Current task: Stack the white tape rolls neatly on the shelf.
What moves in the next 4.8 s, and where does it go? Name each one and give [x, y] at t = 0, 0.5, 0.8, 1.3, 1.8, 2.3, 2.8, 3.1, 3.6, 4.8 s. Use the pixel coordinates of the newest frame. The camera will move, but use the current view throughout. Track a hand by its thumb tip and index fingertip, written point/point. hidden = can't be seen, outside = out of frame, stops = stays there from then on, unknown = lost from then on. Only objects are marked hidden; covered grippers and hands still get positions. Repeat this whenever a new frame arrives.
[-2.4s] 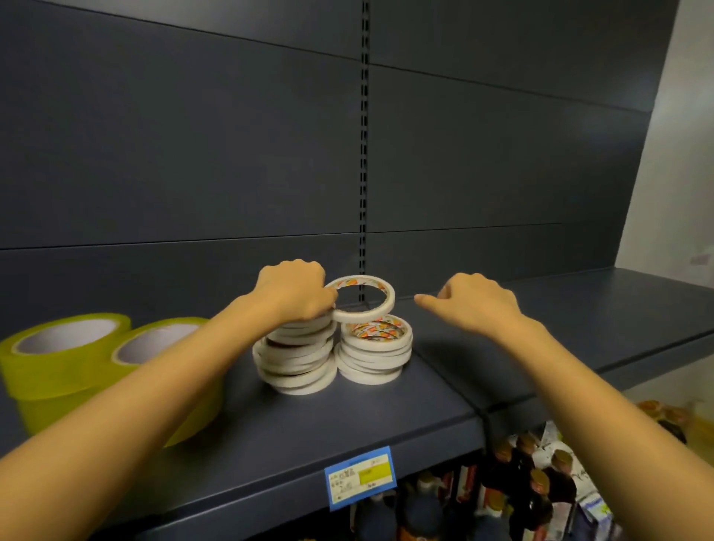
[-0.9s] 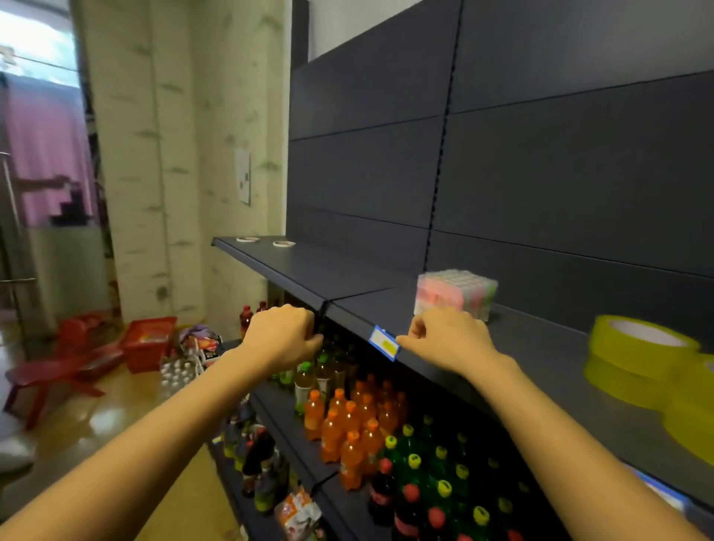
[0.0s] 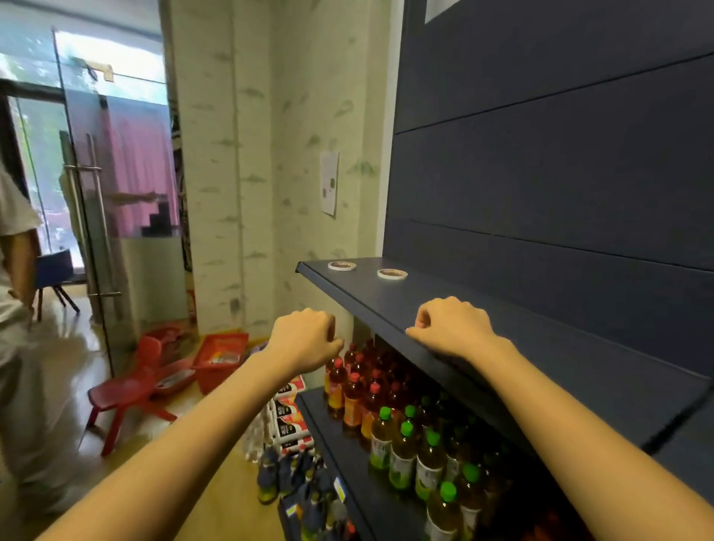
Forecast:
white tape roll: [341, 265] [341, 265] [341, 265] [341, 265] [340, 266] [358, 263] [401, 291] [469, 358] outside hidden
white tape roll: [392, 273] [392, 273] [392, 273] [392, 273] [390, 271] [391, 280] [418, 325] [484, 440] hidden hidden
left hand: [344, 331]/[327, 333] [321, 289]/[314, 291] [299, 267]/[292, 271] [314, 258]/[303, 262] [344, 259]/[331, 261] [357, 254]/[347, 256] [404, 277]/[386, 278] [471, 329]/[439, 327] outside unknown
right hand: [407, 324]/[416, 329] [374, 289]/[384, 293] [356, 273]/[370, 284] [387, 259]/[406, 275] [395, 266]/[398, 280] [395, 274]/[395, 289] [423, 314]/[423, 350] [510, 437]/[488, 534] unknown

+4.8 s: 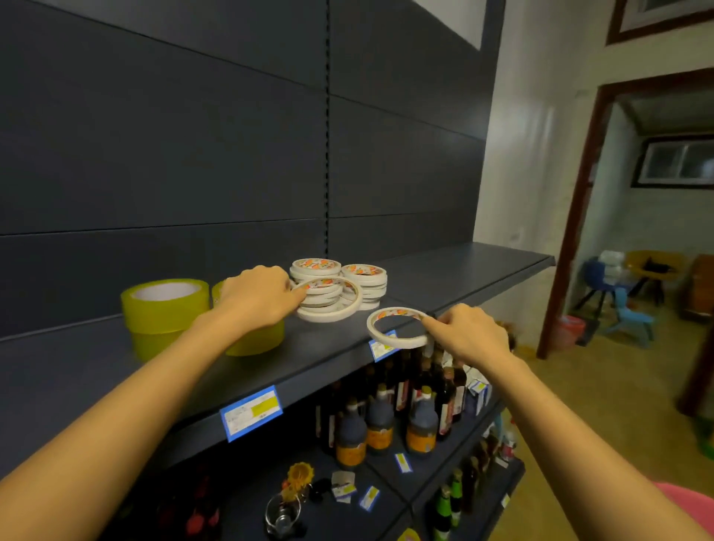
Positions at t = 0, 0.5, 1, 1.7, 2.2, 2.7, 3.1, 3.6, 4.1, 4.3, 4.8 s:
white tape roll: [327, 298] [335, 257] [360, 250] [367, 263] stops
white tape roll: [399, 327] [373, 265] [364, 271] hidden hidden hidden hidden hidden hidden hidden hidden
stack of white tape rolls: [366, 290] [366, 290] [366, 290] [367, 282] [363, 283] [377, 281] [367, 284] stops
left hand: [303, 281]/[283, 304] [320, 243]/[300, 257] [344, 238]/[327, 253] [362, 271]/[356, 284] [356, 291]/[351, 303] [360, 260]/[352, 266] [348, 253]/[357, 258] [341, 255]/[353, 259] [342, 253]/[351, 256] [342, 256]/[354, 258] [344, 254]/[361, 259]
right hand: [416, 308]/[439, 345] [390, 255]/[398, 274] [390, 246]/[404, 270] [382, 292]/[372, 275] [378, 300]/[379, 271] [388, 265]/[376, 260] [379, 247]/[355, 259] [379, 247]/[351, 267] stops

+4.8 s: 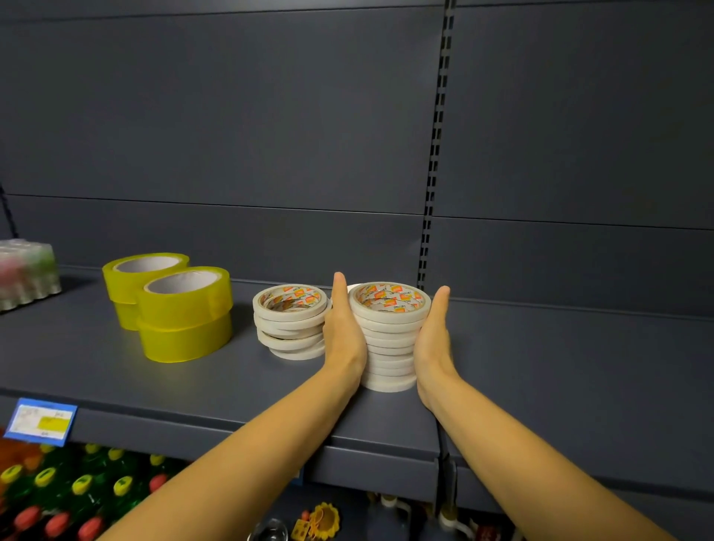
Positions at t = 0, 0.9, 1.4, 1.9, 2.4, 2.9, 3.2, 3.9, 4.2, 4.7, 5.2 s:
white tape roll: [389, 301] [397, 302] [405, 305] stops
pair of white tape rolls: [300, 281] [300, 281] [300, 281] [300, 281] [321, 288] [302, 256] [319, 241] [280, 252] [265, 276] [267, 279] [274, 283]
white tape roll: [312, 285] [312, 285] [312, 285] [312, 285] [312, 285] [296, 314] [297, 262] [304, 296] hidden hidden hidden
left hand: [340, 273]/[381, 291] [347, 282]/[377, 293] [363, 279]/[400, 305] [297, 249]/[292, 290] [260, 261]/[264, 274] [265, 312]/[279, 310] [271, 270]/[278, 266] [273, 300]/[264, 307] [248, 260]/[222, 279] [248, 262]/[227, 287] [248, 257]/[218, 285]
right hand: [443, 286]/[396, 301] [448, 290]/[399, 305] [458, 287]/[430, 280] [336, 287]/[341, 282] [334, 304]/[340, 298] [306, 274]/[314, 261] [321, 259]/[328, 244] [280, 276]/[286, 255] [263, 306]/[269, 286] [285, 348]/[293, 312] [276, 354]/[287, 312]

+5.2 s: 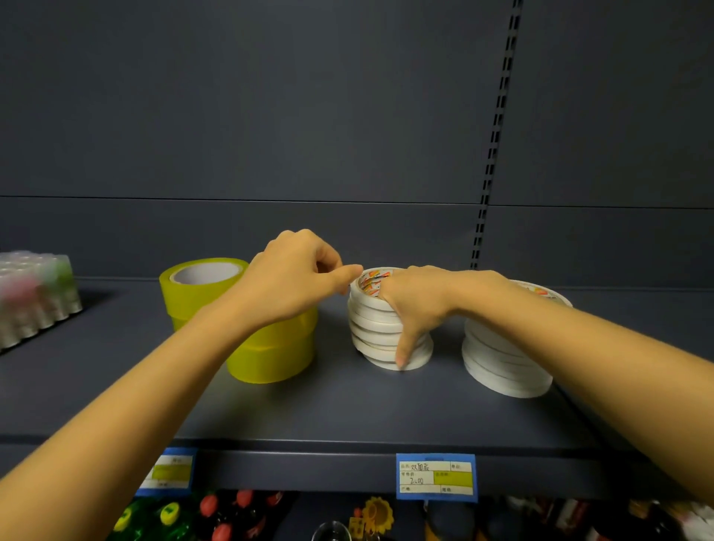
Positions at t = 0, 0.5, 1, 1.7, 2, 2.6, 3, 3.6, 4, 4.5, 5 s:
left hand: [364, 262]/[340, 295] [373, 253]/[349, 236] [338, 264]/[389, 283] [337, 266]/[380, 281] [334, 263]/[380, 283] [331, 261]/[378, 275] [333, 264]/[378, 281] [334, 264]/[385, 287] [337, 263]/[387, 283] [342, 271]/[383, 289] [347, 266]/[373, 274]
right hand: [389, 362]/[381, 316] [386, 344]/[369, 297] [442, 276]/[423, 285] [434, 263]/[394, 288] [431, 263]/[386, 280] [438, 270]/[386, 285] [438, 268]/[399, 285] [448, 269]/[398, 286] [445, 263]/[398, 281] [427, 269]/[386, 287] [433, 266]/[408, 260]

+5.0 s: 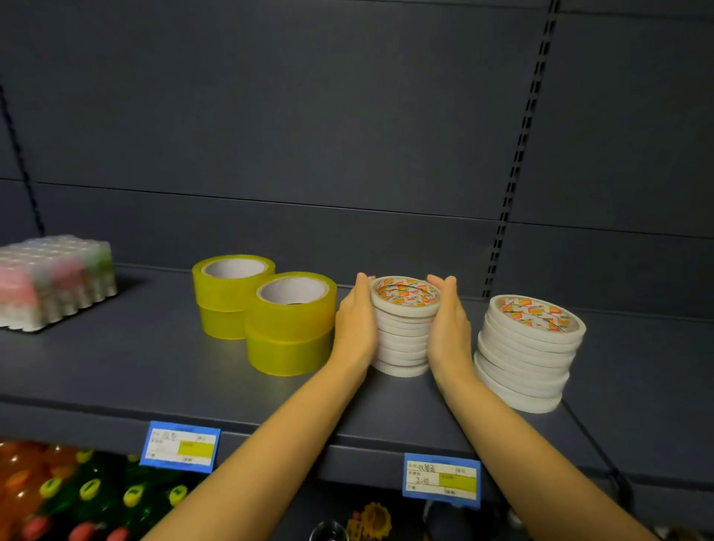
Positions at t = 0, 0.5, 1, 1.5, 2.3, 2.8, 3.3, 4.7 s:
stack of two yellow tape rolls: [230, 294] [230, 294] [230, 294] [230, 294] [230, 294] [223, 289] [194, 310] [196, 312]
left hand: [367, 271]/[391, 281] [238, 291]/[242, 276] [256, 287]/[273, 287] [260, 278]/[285, 284] [169, 268]/[198, 288] [196, 243]/[234, 259] [135, 243]/[198, 269] outside
right hand: [449, 277]/[425, 269] [332, 314]/[328, 284] [331, 281]/[320, 282] [339, 285]/[314, 289] [245, 346]/[249, 297] [195, 281]/[264, 277] [231, 261]/[231, 284] [63, 303]/[56, 274]

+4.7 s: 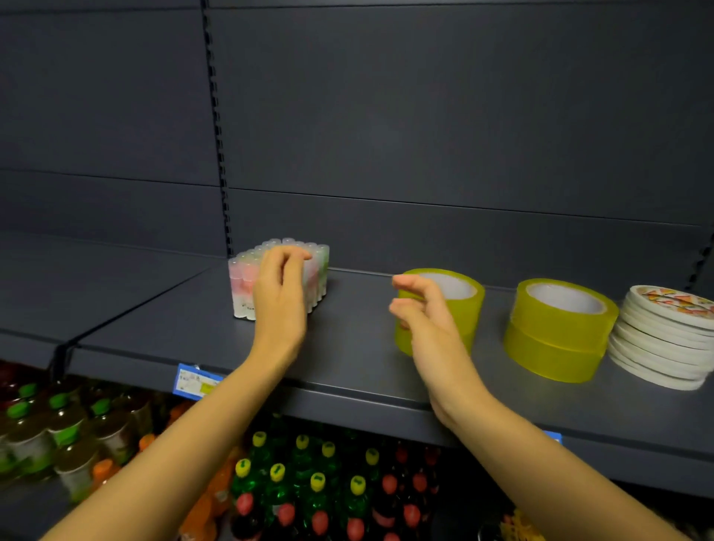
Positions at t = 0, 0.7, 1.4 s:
pack of pastel glue bottles: [279, 278] [271, 280] [242, 295]
left hand: [297, 254]/[312, 260] [233, 242]/[276, 258] [200, 253]/[246, 262]
right hand: [393, 306]/[389, 279] [313, 257]/[288, 267] [289, 269]/[263, 278]

